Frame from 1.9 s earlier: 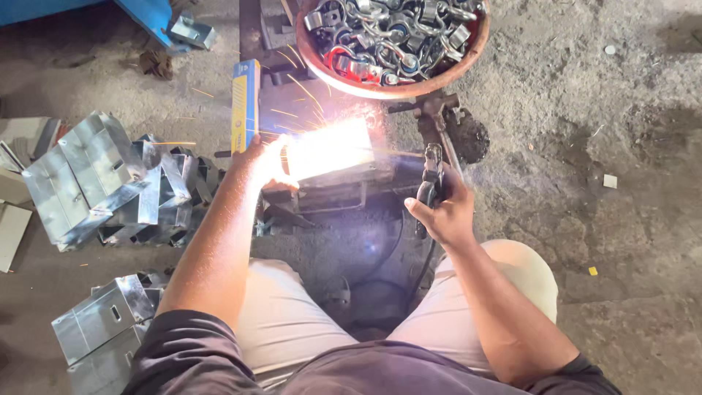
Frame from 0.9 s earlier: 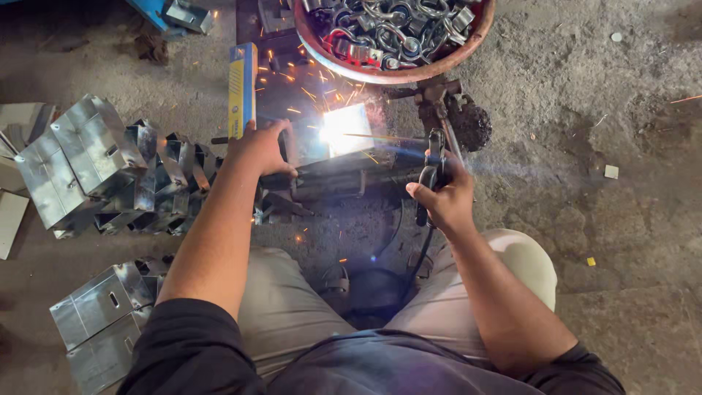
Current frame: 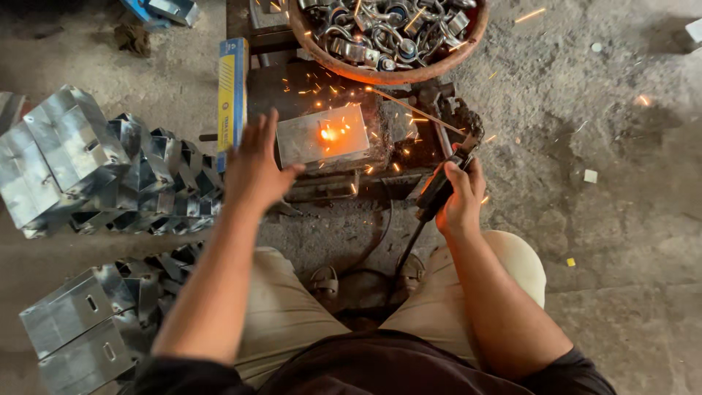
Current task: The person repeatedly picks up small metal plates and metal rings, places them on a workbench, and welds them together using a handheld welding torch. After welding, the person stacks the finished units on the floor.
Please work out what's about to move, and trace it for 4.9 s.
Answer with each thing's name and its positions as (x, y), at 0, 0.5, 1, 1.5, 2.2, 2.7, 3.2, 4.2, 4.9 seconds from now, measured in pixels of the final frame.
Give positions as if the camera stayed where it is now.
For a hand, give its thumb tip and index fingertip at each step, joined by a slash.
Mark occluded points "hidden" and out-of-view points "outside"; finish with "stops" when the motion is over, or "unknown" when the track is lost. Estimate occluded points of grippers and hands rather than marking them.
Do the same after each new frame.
black welding electrode holder: (442, 184) (321, 247) (318, 218) (316, 218) (311, 220) (301, 221) (455, 190) (549, 303) (549, 303)
slotted metal tray plate with ring: (322, 136) (322, 136) (322, 136) (322, 136) (322, 136) (322, 136) (322, 136) (305, 155) outside
left hand: (307, 166)/(279, 112) (334, 272)/(335, 258) (363, 256)/(370, 242) (364, 259)/(371, 242) (359, 262)/(366, 242) (352, 264)/(359, 241) (316, 242)/(319, 221) (346, 185)/(375, 124) (486, 294)/(497, 253)
right hand: (454, 163)/(458, 146) (275, 286)/(297, 238) (263, 244)/(277, 201) (256, 240)/(267, 200) (250, 247)/(260, 205) (236, 249)/(248, 206) (445, 177)/(428, 174) (618, 344)/(598, 360) (660, 368)/(634, 378)

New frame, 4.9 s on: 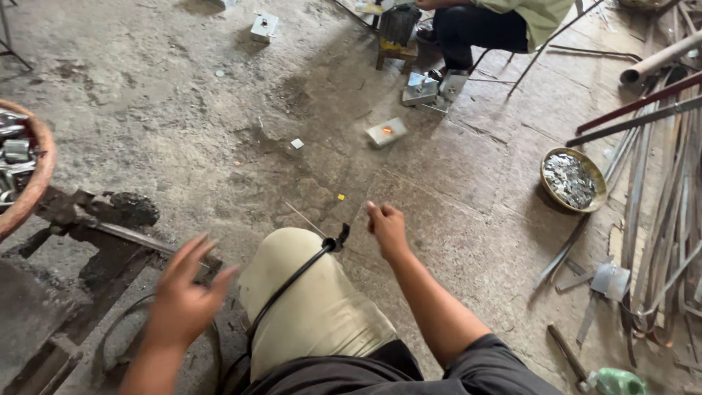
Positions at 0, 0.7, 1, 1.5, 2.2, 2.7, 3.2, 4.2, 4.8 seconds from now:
slotted metal tray plate: outside outside outside outside outside (21, 381) (63, 352) (28, 366) (24, 366)
metal-handled hammer: (126, 233) (126, 233) (126, 233) (126, 233) (126, 233) (126, 233) (126, 233) (99, 217) (100, 215)
left hand: (229, 276)/(209, 247) outside outside outside outside outside outside outside outside
right hand: (368, 202)/(370, 218) (109, 316)/(122, 311) (82, 329)/(92, 327) (87, 330)/(95, 320) (80, 335)/(84, 329) (74, 339)/(83, 326) (65, 320)/(72, 310) (130, 242)/(122, 219) (134, 246)/(147, 241)

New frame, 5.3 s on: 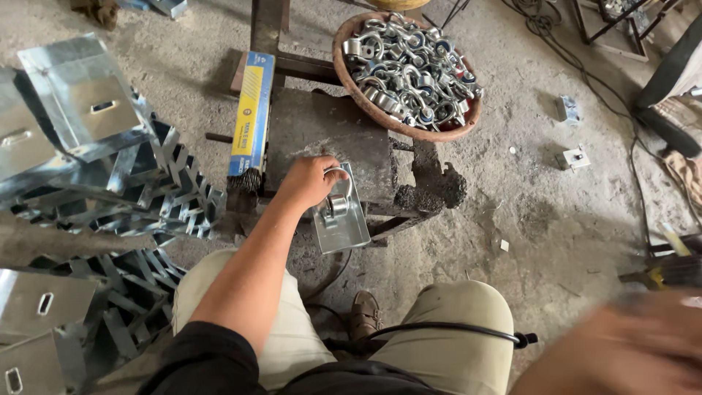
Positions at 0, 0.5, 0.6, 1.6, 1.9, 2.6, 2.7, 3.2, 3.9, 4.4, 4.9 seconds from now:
black welding electrode holder: (525, 339) (525, 339) (525, 339) (525, 339) (525, 339) (525, 339) (525, 339) (525, 339) (541, 231) (428, 215) (427, 219)
slotted metal tray plate: (339, 213) (339, 207) (339, 205) (340, 207) (340, 210) (345, 158) (344, 159) (343, 156) stops
metal-handled hammer: (647, 305) (524, 203) (650, 303) (366, 219) (424, 200) (456, 190) (455, 189) (480, 184) stops
left hand: (343, 173)/(343, 174) (332, 173)/(333, 158) (328, 172)/(325, 153) (321, 171)/(321, 160) (329, 169)/(321, 167) (351, 206)/(346, 192) (348, 179)/(345, 163) (344, 147)/(342, 142) (343, 141)/(346, 137) stops
right hand: (669, 357)/(688, 338) (534, 275)/(510, 258) (644, 308)/(606, 283) (399, 262)/(393, 258) (434, 246)/(432, 241) (439, 220)/(448, 205) (440, 223)/(453, 205) (531, 339)/(546, 344) (565, 234)/(543, 210) (401, 215)/(423, 204) (402, 220)/(422, 207)

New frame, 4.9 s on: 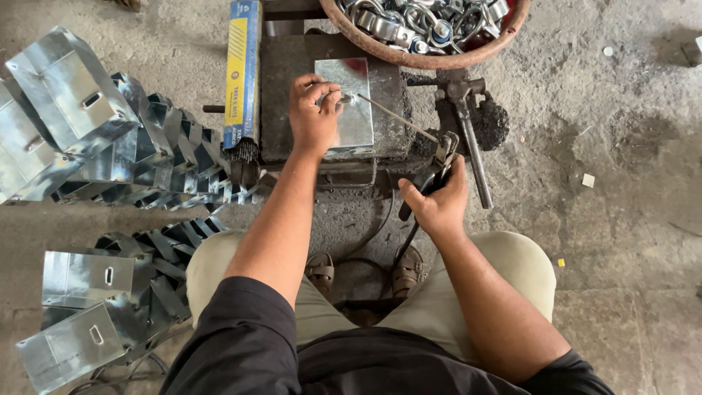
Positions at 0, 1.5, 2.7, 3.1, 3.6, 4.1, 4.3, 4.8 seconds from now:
black welding electrode holder: (432, 179) (425, 177) (460, 172) (462, 159) (464, 166) (467, 166) (464, 165) (501, 197)
slotted metal tray plate: (344, 104) (344, 104) (344, 104) (344, 104) (338, 98) (326, 113) (329, 108) (323, 88)
left hand: (340, 92)/(340, 90) (338, 90)/(339, 89) (341, 90)/(343, 87) (307, 80)/(302, 73) (370, 140)/(319, 115) (288, 157)/(352, 158) (287, 149)/(351, 150) (286, 119)/(300, 101)
right hand: (404, 181)/(431, 162) (398, 186)/(429, 173) (477, 153)/(476, 141) (488, 138)/(464, 133) (486, 140)/(466, 138) (485, 140)/(469, 141) (482, 140)/(471, 140) (527, 182)/(506, 182)

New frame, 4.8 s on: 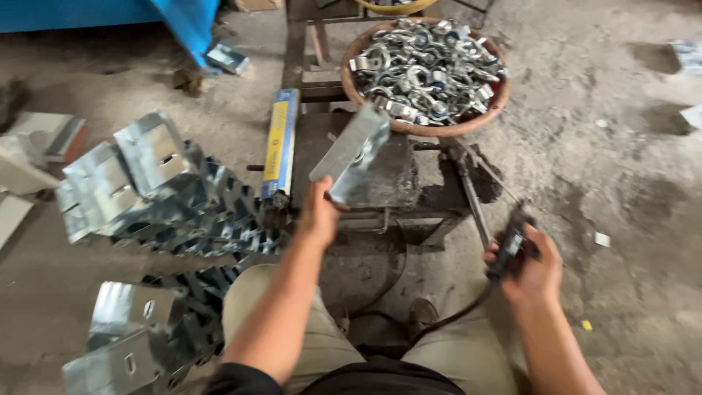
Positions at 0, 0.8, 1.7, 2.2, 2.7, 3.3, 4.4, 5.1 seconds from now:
black welding electrode holder: (509, 244) hidden hidden (575, 347) (575, 347) (575, 347) (468, 241) (461, 222)
slotted metal tray plate: (352, 154) (337, 170) (333, 171) (334, 173) (346, 173) (348, 175) (367, 179) (367, 181)
metal-handled hammer: (469, 192) (465, 190) (367, 164) (394, 167) (457, 187) (463, 194) stops
left hand: (323, 176)/(333, 164) (325, 189)/(331, 127) (327, 187)/(327, 118) (326, 187)/(328, 126) (342, 159)/(331, 132) (320, 198)/(369, 202) (331, 208)/(323, 154) (331, 211)/(326, 174)
right hand: (533, 232)/(514, 232) (476, 226)/(497, 207) (394, 196)/(389, 165) (422, 203)/(417, 174) (470, 219)/(466, 193) (572, 279)/(602, 265) (473, 217)/(474, 211) (428, 237)/(455, 205)

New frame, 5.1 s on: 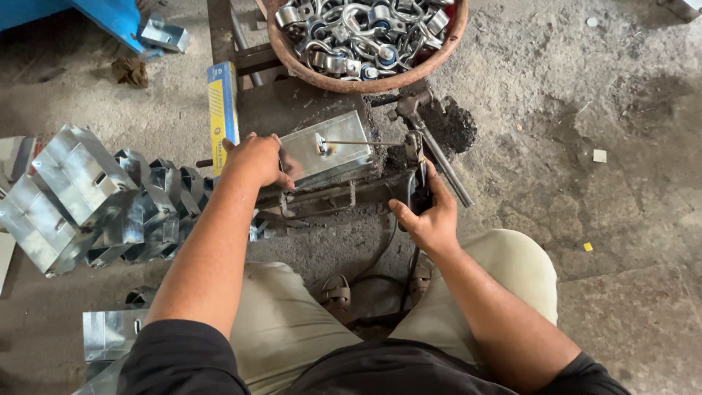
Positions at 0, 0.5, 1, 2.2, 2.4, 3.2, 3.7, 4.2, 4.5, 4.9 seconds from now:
black welding electrode holder: (419, 184) (414, 183) (414, 181) (437, 188) (372, 212) (253, 249) (252, 248) (257, 246) stops
left hand: (290, 190)/(278, 150) (290, 182)/(279, 160) (293, 190)/(273, 154) (322, 172)/(308, 155) (391, 265)/(388, 248) (390, 274)/(400, 259) (391, 285)/(400, 265) (396, 280)/(405, 264) (393, 281)/(398, 261) (396, 281)/(406, 257)
right hand: (393, 202)/(419, 160) (396, 202)/(412, 165) (398, 197)/(410, 174) (443, 186)/(458, 150) (399, 220)/(410, 180) (315, 243)/(302, 220) (319, 241)/(311, 214) stops

